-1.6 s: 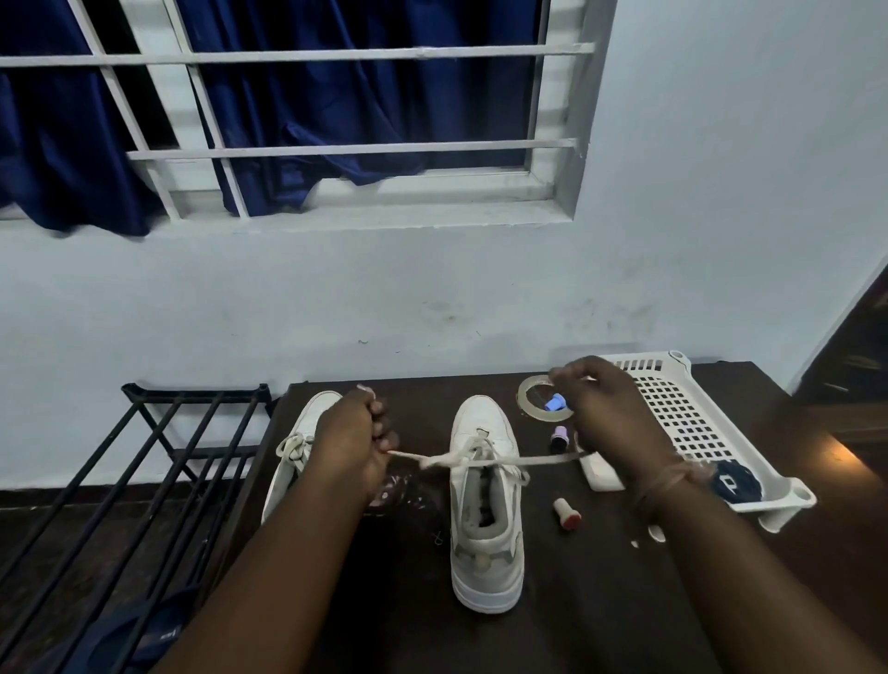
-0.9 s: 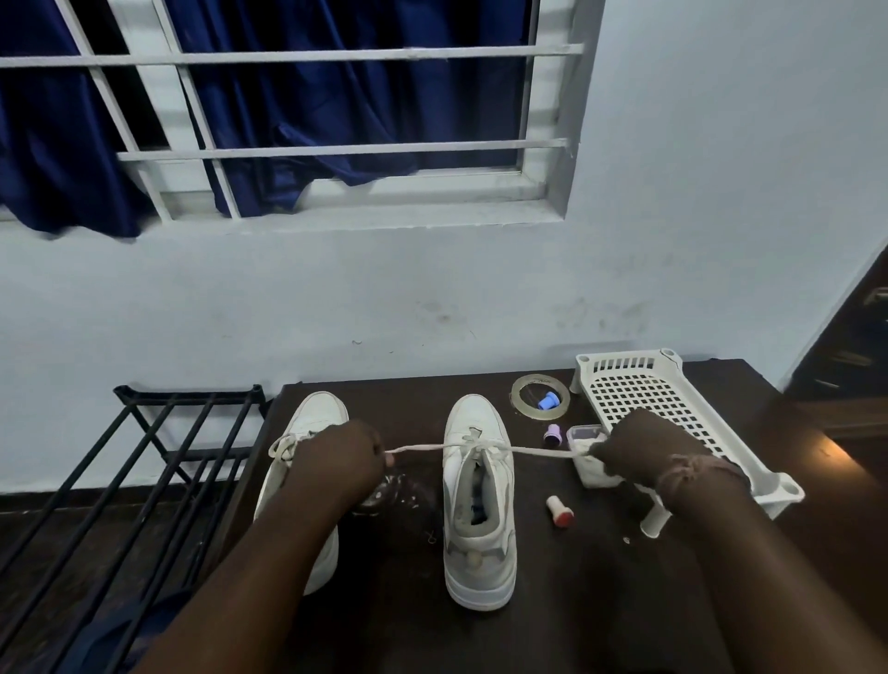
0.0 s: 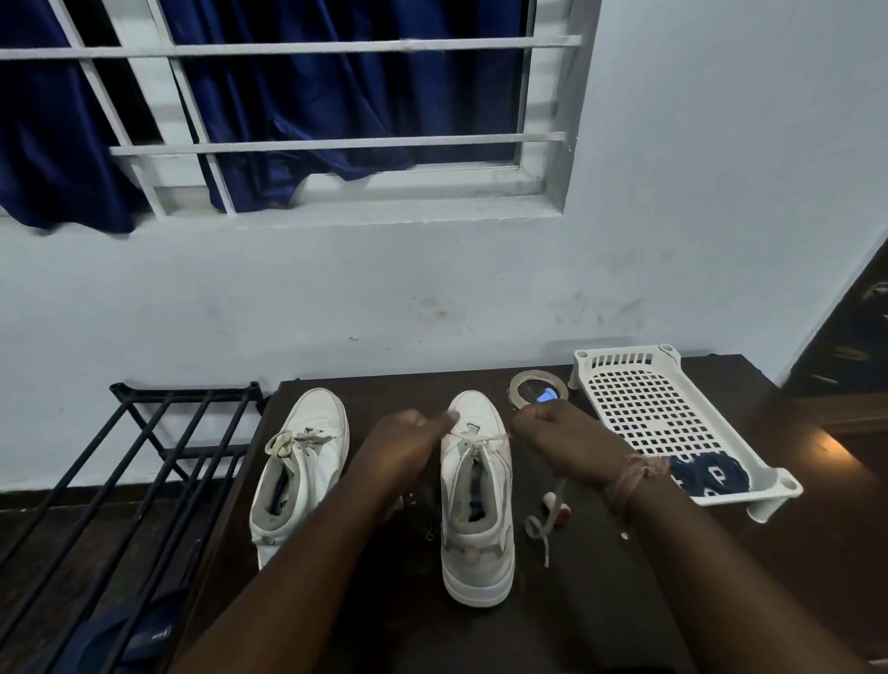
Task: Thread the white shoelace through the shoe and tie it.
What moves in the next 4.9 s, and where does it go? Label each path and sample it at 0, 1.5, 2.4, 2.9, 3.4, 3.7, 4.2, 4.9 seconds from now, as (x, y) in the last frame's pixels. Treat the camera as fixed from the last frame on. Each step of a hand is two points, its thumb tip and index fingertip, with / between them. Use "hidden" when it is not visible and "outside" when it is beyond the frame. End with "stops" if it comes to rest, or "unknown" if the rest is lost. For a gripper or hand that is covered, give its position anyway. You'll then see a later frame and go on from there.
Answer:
white shoelace: (475, 442) (465, 426) (478, 415) (469, 424) (474, 437) (471, 441) (462, 431) (474, 448)
left hand: (458, 409)/(434, 446) (452, 381)/(467, 371) (474, 413)/(460, 394) (463, 411)/(479, 417) (472, 420)/(478, 414) (458, 412)/(465, 416) (454, 412)/(464, 422) (421, 442)/(426, 429)
right hand: (514, 423)/(537, 439) (486, 379)/(468, 379) (490, 412)/(480, 400) (475, 413)/(473, 410) (487, 414)/(487, 413) (483, 423)/(496, 444) (470, 433)/(467, 416) (537, 414)/(556, 413)

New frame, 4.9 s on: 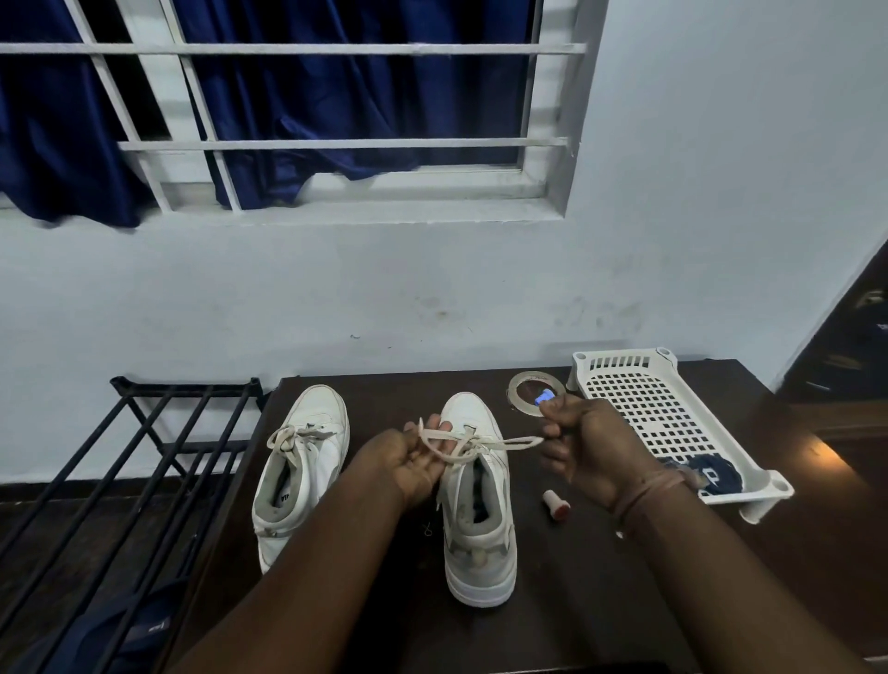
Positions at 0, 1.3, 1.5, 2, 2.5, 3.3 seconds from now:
white shoelace: (475, 445) (465, 451) (464, 454) (478, 458) (483, 499) (471, 468)
left hand: (422, 439)/(427, 426) (462, 455)/(474, 431) (462, 454)/(467, 453) (458, 448)/(464, 455) (456, 483)/(476, 480) (465, 484)/(454, 468)
right hand: (537, 413)/(556, 412) (487, 457)/(465, 441) (480, 446)/(491, 465) (516, 446)/(510, 467) (510, 488)/(493, 485) (480, 490)/(496, 490)

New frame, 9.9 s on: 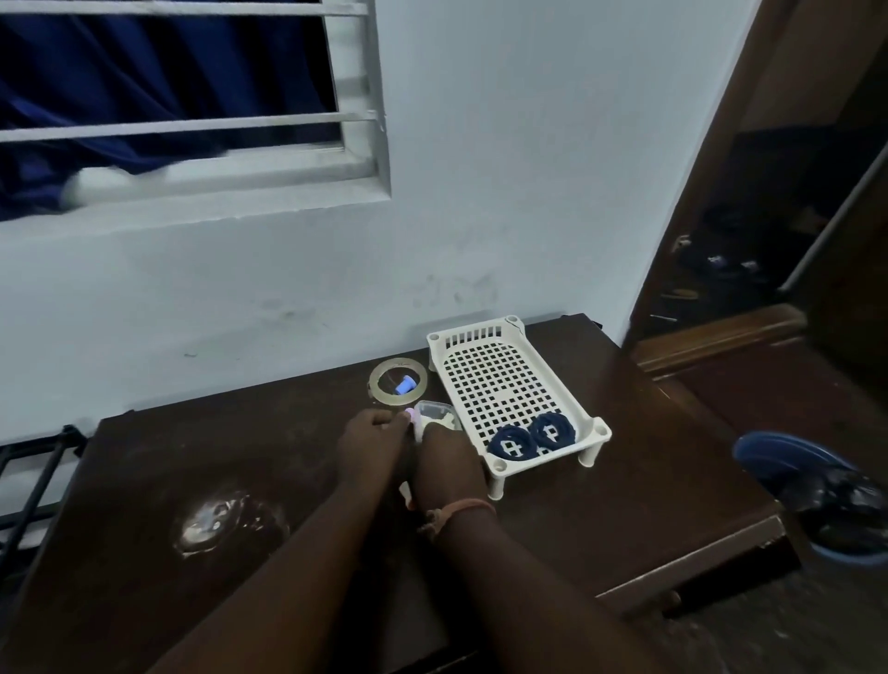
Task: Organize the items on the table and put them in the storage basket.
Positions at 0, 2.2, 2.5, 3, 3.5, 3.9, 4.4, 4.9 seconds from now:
small clear box with white contents: (436, 420) (482, 399) stops
small purple bottle: (411, 414) hidden (492, 364) (522, 403) stops
small red bottle with white cap: (408, 496) (414, 499) (421, 500) (458, 410) (508, 389) (553, 376) (544, 397) (542, 400)
left hand: (410, 408)/(404, 427) (416, 473)/(402, 495) (425, 484)/(412, 488) (464, 411)/(455, 404) (510, 397)/(499, 377) (463, 360)/(471, 346) (387, 397)/(393, 393) (409, 382)/(410, 387)
right hand: (419, 444)/(418, 421) (407, 411)/(407, 412) (491, 381)/(485, 371) (530, 400)/(522, 401) (519, 400)/(505, 370) (556, 385)/(553, 375) (551, 399)/(542, 376) (576, 365)/(560, 363)

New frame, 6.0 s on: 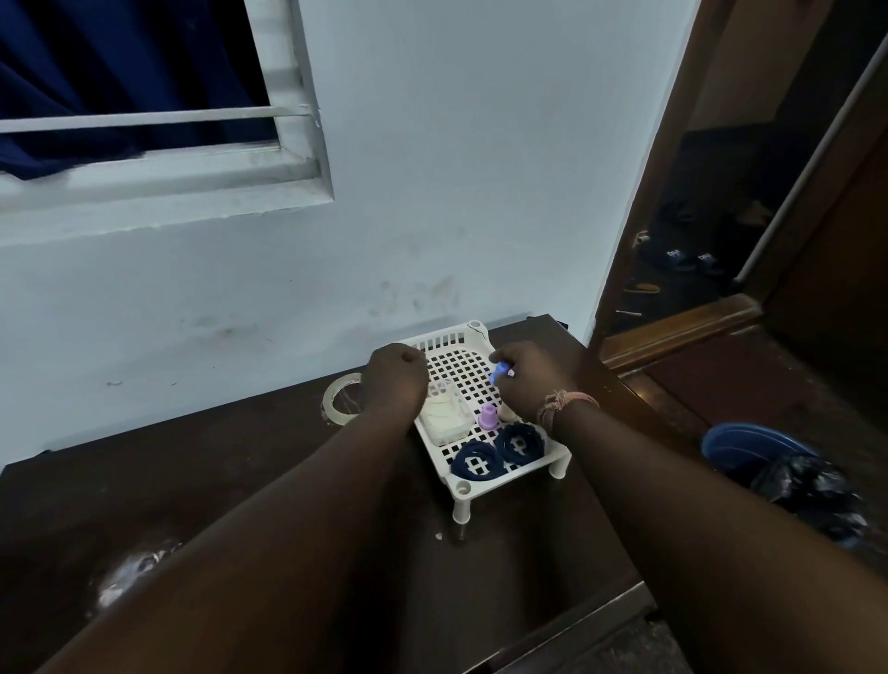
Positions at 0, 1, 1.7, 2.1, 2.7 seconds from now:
small blue bottle: (499, 371) (477, 401) stops
roll of clear tape: (347, 399) (353, 388) (464, 348) (466, 359) (448, 364)
left hand: (415, 358)/(425, 369) (342, 412)/(341, 398) (433, 346)/(442, 324) (432, 354)/(444, 347) (403, 354)/(417, 352)
right hand: (503, 375)/(491, 366) (485, 359)/(489, 371) (495, 349)/(497, 348) (491, 357)/(495, 363) (471, 348)/(472, 348)

